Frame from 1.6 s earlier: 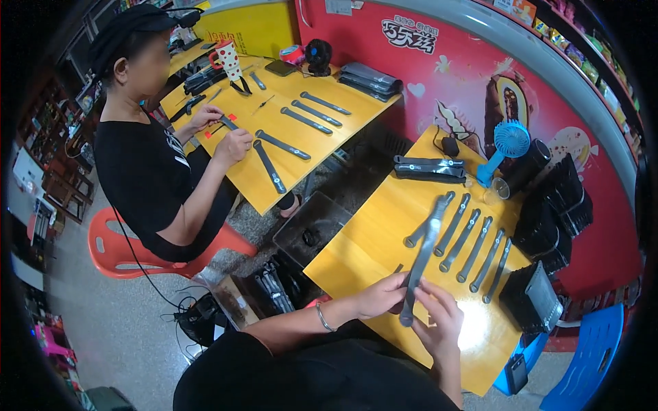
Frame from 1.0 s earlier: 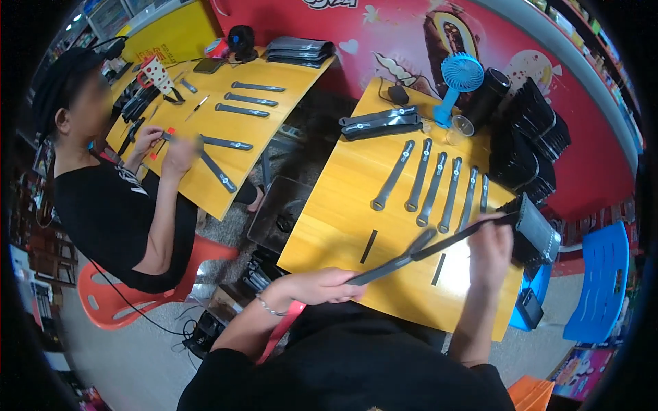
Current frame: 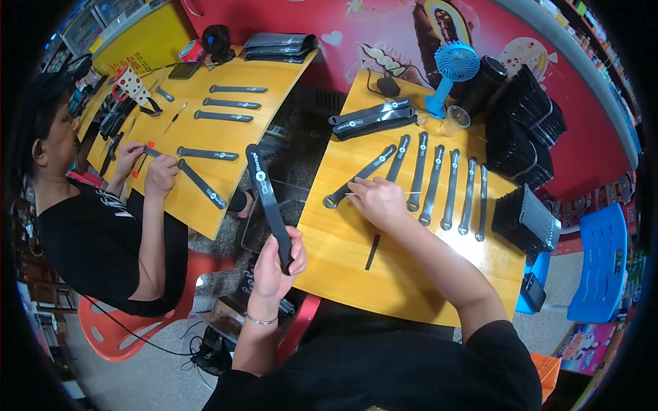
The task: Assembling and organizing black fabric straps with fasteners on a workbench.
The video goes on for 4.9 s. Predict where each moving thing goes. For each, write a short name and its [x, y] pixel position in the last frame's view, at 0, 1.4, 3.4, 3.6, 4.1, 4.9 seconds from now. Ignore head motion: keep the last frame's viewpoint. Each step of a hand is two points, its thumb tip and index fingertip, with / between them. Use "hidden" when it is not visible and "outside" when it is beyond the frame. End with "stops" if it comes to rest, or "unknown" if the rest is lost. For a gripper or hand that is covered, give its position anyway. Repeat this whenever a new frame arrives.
black strap with white logo: [270, 209] [326, 227] [320, 249] [321, 244] [331, 211] [342, 213]
thin wooden pick: [407, 192] [402, 264] [395, 253] hidden hidden hidden
left hand: [274, 231]/[299, 231] [388, 247]/[379, 222] [387, 246]/[379, 222] [387, 245]/[371, 219] [393, 244]/[377, 225] [393, 246]/[392, 240]
right hand: [356, 194]/[357, 185] [409, 274]/[407, 250] [403, 260]/[399, 240] [400, 258]/[397, 241] [403, 252]/[397, 243] [405, 248]/[400, 242]

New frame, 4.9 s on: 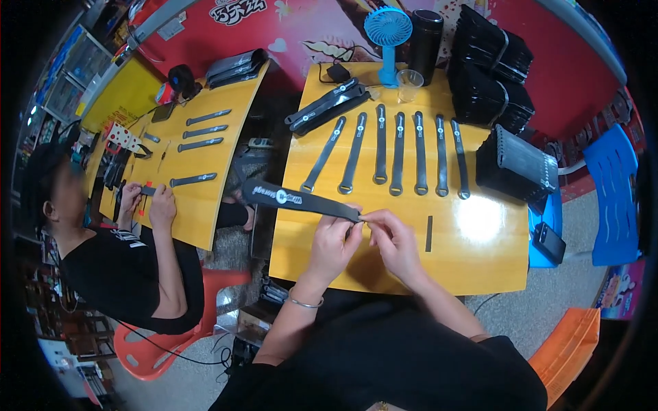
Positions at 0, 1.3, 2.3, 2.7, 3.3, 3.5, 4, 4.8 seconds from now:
black strap with white logo: [303, 202] [363, 234] [369, 251] [248, 228] [219, 224] [225, 225] [251, 221] [287, 216]
black strap with white logo: hidden [399, 241] [407, 235] [440, 191] [324, 227] [321, 229] [329, 196] [329, 196]
thin wooden pick: hidden hidden hidden hidden [323, 247] [375, 230] [372, 232] [366, 236]
left hand: [361, 224]/[359, 218] [346, 285]/[341, 283] [351, 273]/[349, 286] [244, 241]/[271, 252] [223, 240]/[248, 234] [229, 236]/[253, 223] [251, 226]/[274, 201] [339, 224]/[330, 201]
right hand: [374, 223]/[367, 218] [428, 215]/[433, 214] [417, 226]/[410, 216] [475, 196]/[469, 181] [338, 245]/[327, 233] [332, 245]/[328, 235] [354, 234]/[342, 210] [372, 247]/[364, 224]

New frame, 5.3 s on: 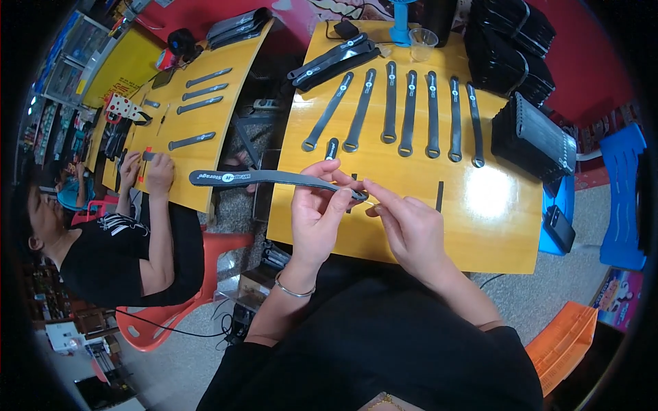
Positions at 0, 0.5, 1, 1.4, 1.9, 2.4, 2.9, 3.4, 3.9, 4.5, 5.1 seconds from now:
black strap with white logo: [280, 178] [277, 190] [279, 183] [290, 146] [342, 100] [364, 97] [356, 99] [359, 100] [365, 127] [368, 137] [348, 149]
thin wooden pick: [371, 200] hidden hidden hidden hidden hidden hidden hidden hidden [524, 178] hidden
left hand: [350, 187]/[338, 158] [357, 191]/[341, 162] [364, 188]/[349, 158] [371, 189]/[354, 179] [371, 184]/[364, 171] [371, 178]/[364, 166] [368, 176]/[362, 167] [372, 183]/[368, 183] [384, 198]/[382, 204] [402, 206]/[403, 211] [393, 213]/[394, 216]
right hand: [382, 209]/[373, 181] [386, 207]/[371, 183] [384, 199]/[372, 182] [381, 192]/[371, 182] [381, 184]/[373, 174] [381, 178]/[376, 167] [381, 176]/[374, 171] [388, 187]/[383, 182] [459, 197]/[457, 190] [460, 197]/[470, 178] [394, 225]/[398, 209]

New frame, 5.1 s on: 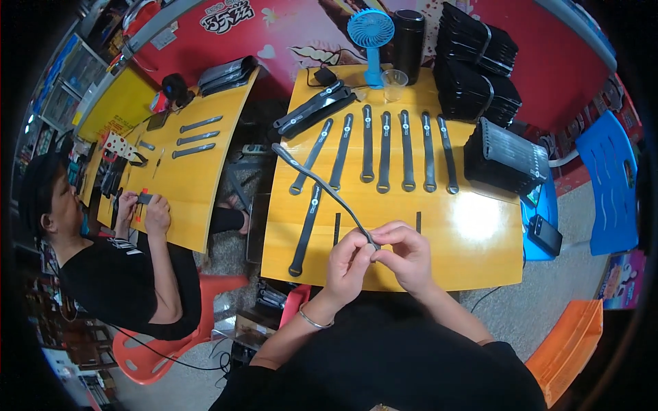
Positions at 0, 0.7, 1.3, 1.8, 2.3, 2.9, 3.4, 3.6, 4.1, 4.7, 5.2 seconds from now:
black strap with white logo: [329, 190] [318, 201] [359, 192] [357, 222] [378, 295] [336, 263] [361, 280] [368, 242] [376, 214] stops
black strap with white logo: hidden hidden hidden hidden [511, 253] [510, 237] [504, 238] stops
left hand: [373, 243]/[375, 246] [376, 246]/[371, 248] [378, 252]/[363, 256] [378, 271]/[370, 277] [312, 304]/[305, 309] [292, 309]/[277, 305] [328, 283]/[321, 280] [325, 238]/[324, 239] [339, 207]/[339, 205] stops
right hand: [374, 254]/[376, 239] [386, 227]/[382, 226] [374, 254]/[380, 243] [395, 261]/[377, 241] [574, 230]/[560, 226] [480, 246]/[493, 227] [387, 285]/[382, 270] [417, 245]/[415, 241] [425, 213]/[423, 212] [424, 211]/[429, 210] [424, 211]/[428, 210]

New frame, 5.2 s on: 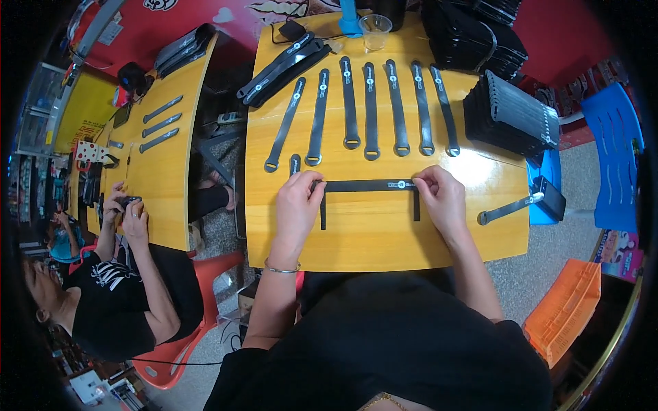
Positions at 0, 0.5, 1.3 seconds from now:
left hand: [325, 182]/[321, 175] [326, 183]/[322, 178] [371, 218]/[365, 186]
right hand: [421, 178]/[425, 176] [421, 180]/[427, 177] [413, 209]/[412, 186]

